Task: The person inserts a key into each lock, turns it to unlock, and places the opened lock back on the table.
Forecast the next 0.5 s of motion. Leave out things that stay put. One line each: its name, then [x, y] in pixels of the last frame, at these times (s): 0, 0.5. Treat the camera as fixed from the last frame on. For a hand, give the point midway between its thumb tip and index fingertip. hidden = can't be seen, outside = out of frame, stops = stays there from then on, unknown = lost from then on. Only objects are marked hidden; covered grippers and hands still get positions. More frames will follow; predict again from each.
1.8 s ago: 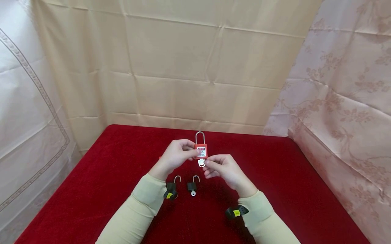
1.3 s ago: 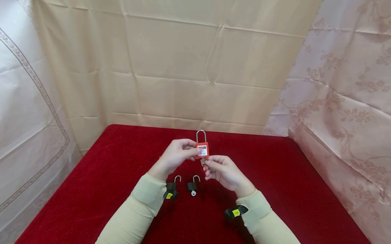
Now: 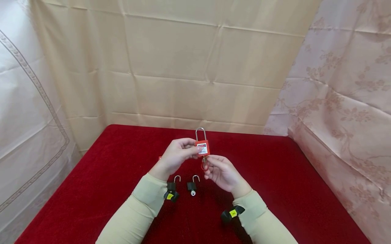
right hand: [207, 160] [217, 150]

